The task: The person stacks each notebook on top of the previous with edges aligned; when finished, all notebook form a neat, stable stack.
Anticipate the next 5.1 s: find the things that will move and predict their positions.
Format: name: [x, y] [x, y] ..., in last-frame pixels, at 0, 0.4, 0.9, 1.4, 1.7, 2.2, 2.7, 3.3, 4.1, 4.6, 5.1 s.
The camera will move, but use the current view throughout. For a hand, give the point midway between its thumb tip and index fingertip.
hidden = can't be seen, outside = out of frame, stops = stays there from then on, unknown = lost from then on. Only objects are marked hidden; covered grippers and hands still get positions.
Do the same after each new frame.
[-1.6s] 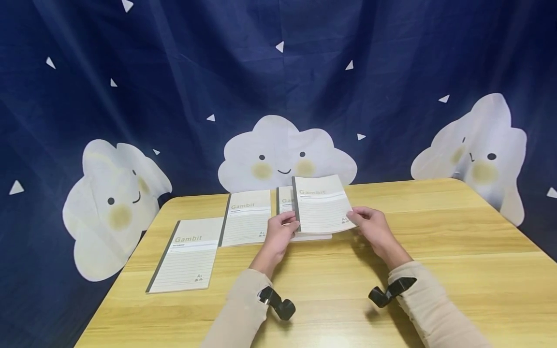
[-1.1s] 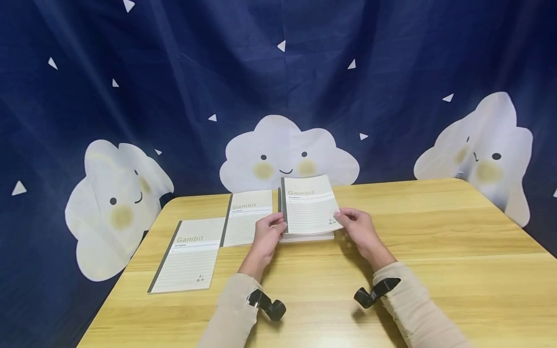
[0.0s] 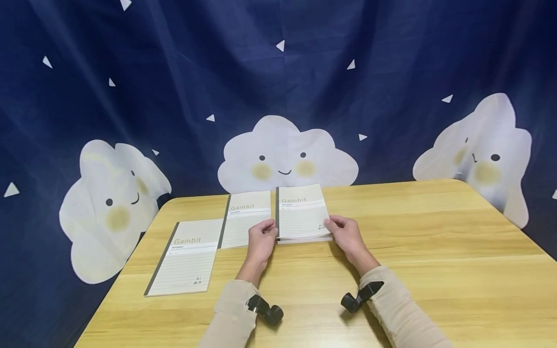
right hand: [326, 219] [326, 219] [326, 219] [327, 220] [326, 221] [327, 222] [329, 218] [315, 208] [247, 244] [217, 257] [207, 258]

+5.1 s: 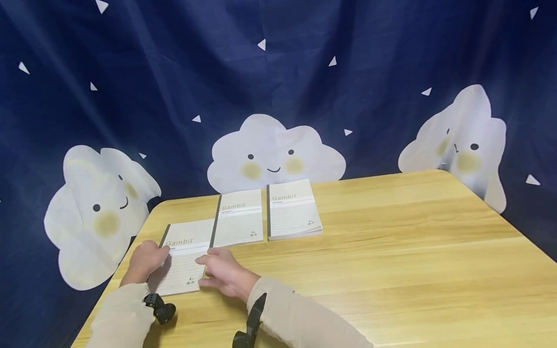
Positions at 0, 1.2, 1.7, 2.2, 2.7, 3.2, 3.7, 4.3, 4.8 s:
cream Gambit notebook: [180, 256] [180, 257] [180, 258] [180, 256] [189, 245] [217, 234] [249, 222] [276, 209] [288, 204]
left hand: [156, 256] [152, 258] [149, 256] [147, 254] [158, 247] [187, 236] [219, 226] [249, 215] [261, 211]
right hand: [198, 258] [195, 265] [196, 266] [203, 260] [215, 251] [243, 239] [275, 227] [302, 213] [313, 209]

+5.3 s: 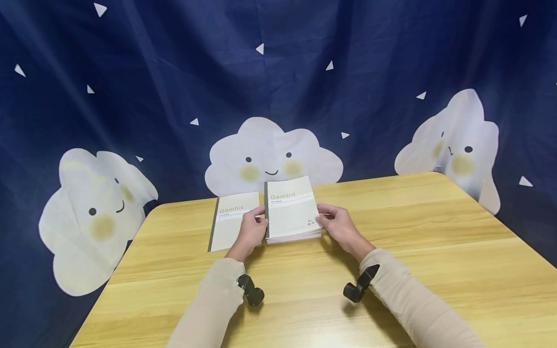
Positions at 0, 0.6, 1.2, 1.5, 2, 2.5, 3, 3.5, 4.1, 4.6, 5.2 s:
left hand: [265, 213] [266, 218] [267, 219] [267, 218] [267, 219] [267, 220] [257, 217] [232, 218] [214, 233] stops
right hand: [316, 213] [316, 214] [316, 217] [314, 217] [314, 217] [314, 218] [317, 210] [301, 205] [258, 214] [243, 221] [243, 224]

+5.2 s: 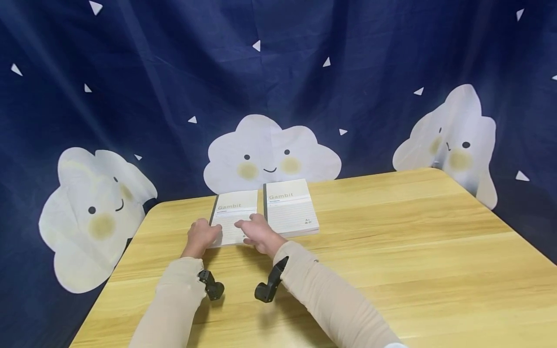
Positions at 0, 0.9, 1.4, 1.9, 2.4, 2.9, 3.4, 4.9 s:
cream Gambit notebook: [233, 217] [228, 221] [226, 221] [225, 221] [225, 221] [232, 214] [252, 209] [289, 204]
left hand: [210, 231] [202, 237] [199, 236] [198, 233] [200, 233] [207, 229] [227, 223] [265, 215]
right hand: [241, 221] [242, 223] [241, 227] [243, 227] [245, 228] [255, 229] [274, 219] [312, 212]

